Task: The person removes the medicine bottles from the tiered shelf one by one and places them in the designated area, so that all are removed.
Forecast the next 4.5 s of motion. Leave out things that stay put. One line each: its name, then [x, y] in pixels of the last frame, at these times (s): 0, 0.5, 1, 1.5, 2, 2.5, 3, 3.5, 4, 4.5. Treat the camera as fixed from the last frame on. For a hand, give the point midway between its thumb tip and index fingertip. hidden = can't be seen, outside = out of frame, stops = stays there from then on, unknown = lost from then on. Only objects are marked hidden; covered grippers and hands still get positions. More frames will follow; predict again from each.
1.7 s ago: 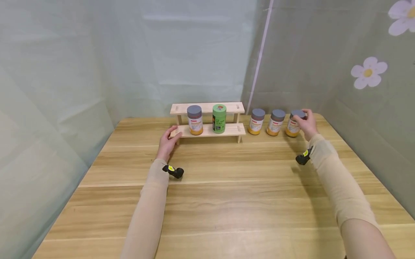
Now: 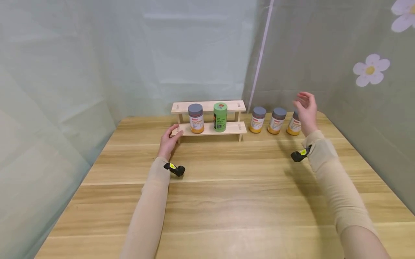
green medicine bottle: [220, 117] [220, 117] [220, 117] [220, 117] [220, 117] [220, 117] [220, 117] [219, 118] [224, 117] [234, 117]
right hand: [291, 96] [272, 100] [255, 104] [240, 105] [227, 102] [219, 104] [213, 107] [212, 107] [218, 107] [227, 107]

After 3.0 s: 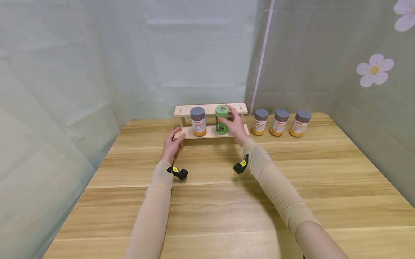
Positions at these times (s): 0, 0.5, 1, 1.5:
green medicine bottle: [222, 120] [221, 121] [226, 119] [236, 120]
right hand: [215, 110] [214, 110] [220, 110] [229, 110]

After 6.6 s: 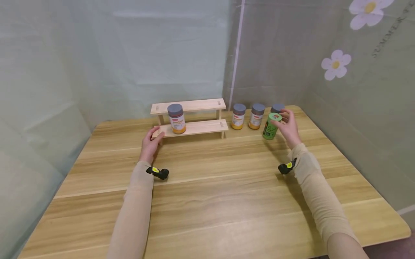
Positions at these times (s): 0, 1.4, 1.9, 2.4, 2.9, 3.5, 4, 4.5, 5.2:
right hand: [271, 113] [246, 109] [233, 109] [219, 113] [210, 116] [196, 117] [187, 119] [174, 111] [166, 108]

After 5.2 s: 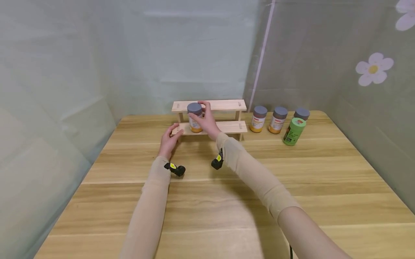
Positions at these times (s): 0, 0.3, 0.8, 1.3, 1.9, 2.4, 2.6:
gray-capped medicine bottle with white and orange label: [195, 118] [196, 118] [199, 117] [211, 117] [230, 119] [244, 119] [249, 119]
right hand: [187, 107] [187, 107] [190, 106] [203, 108] [224, 109] [239, 108] [244, 109]

